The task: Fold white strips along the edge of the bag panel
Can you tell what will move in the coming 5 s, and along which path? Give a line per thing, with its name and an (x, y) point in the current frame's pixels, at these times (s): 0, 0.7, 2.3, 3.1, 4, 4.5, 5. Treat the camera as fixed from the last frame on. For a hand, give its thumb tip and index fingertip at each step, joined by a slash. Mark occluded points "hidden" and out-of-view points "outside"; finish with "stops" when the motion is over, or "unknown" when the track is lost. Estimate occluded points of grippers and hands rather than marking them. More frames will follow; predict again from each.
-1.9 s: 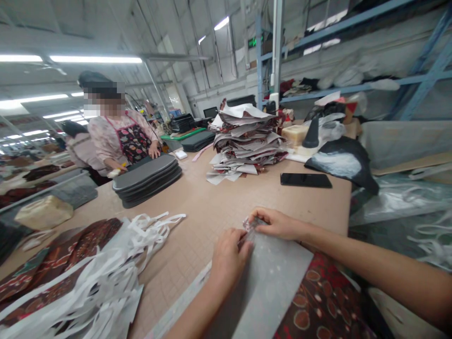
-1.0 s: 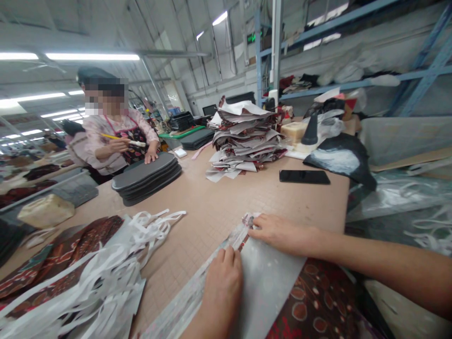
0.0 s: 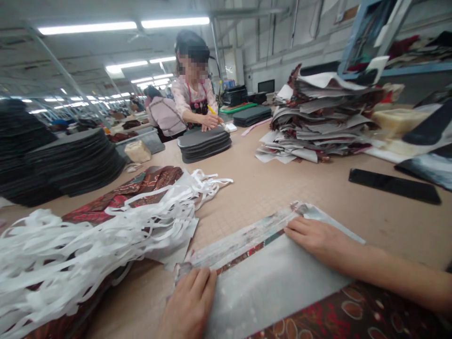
grey-backed brown patterned bag panel: (282, 287) (273, 308) (292, 276) (320, 270) (315, 268) (291, 280) (262, 299)
left hand: (197, 290)/(217, 274) (190, 309)/(201, 288) (221, 275)/(235, 263) (297, 222)/(303, 216) (291, 231)/(295, 228) (208, 284)/(216, 276) (183, 323)/(191, 302)
right hand: (296, 236)/(288, 240) (225, 277)/(225, 280) (312, 224)/(301, 225) (308, 212)/(304, 213) (301, 210)/(299, 205) (279, 208)/(280, 212) (202, 277)/(203, 278)

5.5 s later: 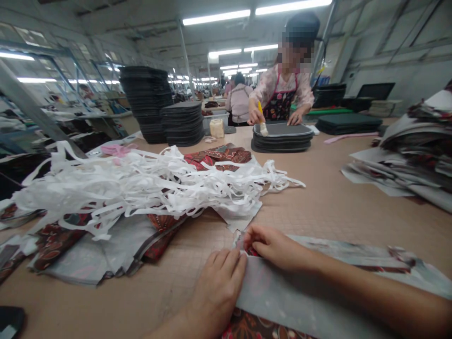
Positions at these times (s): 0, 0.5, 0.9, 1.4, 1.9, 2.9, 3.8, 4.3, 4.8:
grey-backed brown patterned bag panel: (321, 309) (320, 309) (318, 307) (328, 305) (339, 323) hidden hidden hidden hidden
white fabric strip: hidden hidden hidden hidden hidden hidden hidden (324, 186) (352, 173)
tangled white fabric strips: hidden hidden hidden hidden hidden hidden (285, 181) (306, 187) (318, 178)
left hand: (240, 272)/(247, 257) (237, 272)/(246, 256) (240, 274)/(247, 258) (242, 273)/(249, 262) (234, 268)/(248, 264) (265, 283)/(281, 283) (265, 188)/(261, 190) (307, 197)/(307, 179) (291, 187)/(297, 181)
right hand: (256, 248)/(247, 246) (251, 249)/(245, 251) (246, 244)/(246, 251) (246, 243)/(242, 245) (285, 272)/(276, 273) (409, 330)/(382, 315) unknown

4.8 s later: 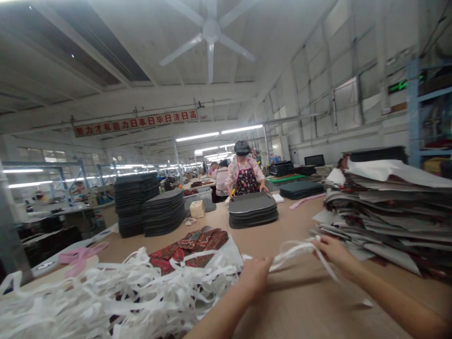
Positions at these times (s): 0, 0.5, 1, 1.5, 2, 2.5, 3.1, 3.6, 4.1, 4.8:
white fabric strip: (307, 247) (305, 241) (303, 232) (296, 241) (300, 237) (298, 249) (302, 257) (290, 248) (291, 253) (365, 229)
tangled white fabric strips: (284, 256) (290, 258) (299, 261) (281, 268) (281, 261) (274, 265) (252, 253) (278, 265) (271, 285) (262, 257)
left hand: (265, 273)/(270, 263) (257, 255)/(256, 243) (299, 235)/(304, 245) (294, 241)/(292, 247) (284, 245)/(280, 247) (268, 261)/(264, 265) (294, 253)/(296, 253) (282, 243)/(279, 247) unknown

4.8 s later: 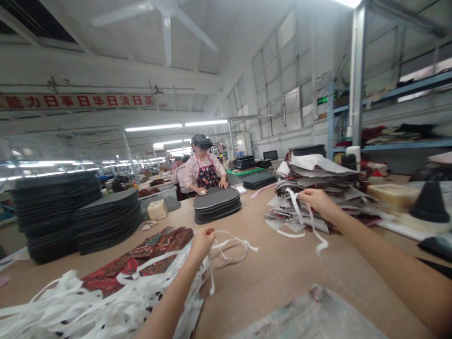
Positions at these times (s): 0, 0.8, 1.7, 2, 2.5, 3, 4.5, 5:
white fabric strip: (299, 207) (309, 210) (253, 288) (237, 282) (260, 296) (258, 300) (260, 332) outside
left hand: (217, 231)/(217, 231) (219, 216)/(219, 219) (226, 279)/(226, 288) (206, 263)/(214, 269) (269, 320)/(273, 324) (238, 329)/(245, 334) outside outside
right hand: (297, 195)/(297, 200) (301, 205)/(306, 212) (275, 293)/(277, 300) (260, 294)/(262, 299) (255, 256)/(257, 252) (272, 260)/(276, 254) (293, 288)/(298, 284) outside/(309, 337)

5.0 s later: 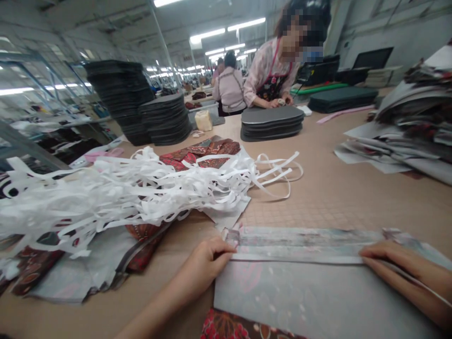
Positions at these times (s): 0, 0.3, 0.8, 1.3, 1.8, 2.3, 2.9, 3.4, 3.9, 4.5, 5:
white fabric strip: (304, 257) (301, 256) (304, 254) (305, 252) (332, 253) (340, 251) (335, 252) (316, 252) (341, 251) (380, 253) (395, 252)
left hand: (231, 255)/(237, 256) (229, 254)/(230, 254) (228, 254)/(234, 253) (230, 271)/(255, 259) (309, 268)/(327, 263) (304, 262)/(325, 258) (308, 263)/(328, 258) unknown

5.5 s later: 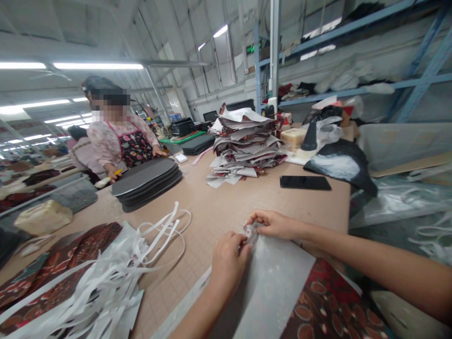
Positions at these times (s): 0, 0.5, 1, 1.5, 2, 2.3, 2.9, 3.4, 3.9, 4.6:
grey-backed red floral bag panel: (277, 292) (278, 294) (274, 299) (256, 325) outside outside outside outside outside outside
left hand: (246, 245)/(247, 242) (248, 248)/(254, 240) (236, 269)/(243, 263) (205, 326)/(219, 302) outside outside outside outside outside outside
right hand: (260, 233)/(248, 226) (260, 233)/(254, 239) (260, 244)/(251, 244) (240, 277)/(233, 277) (238, 276)/(235, 284) outside outside outside outside outside

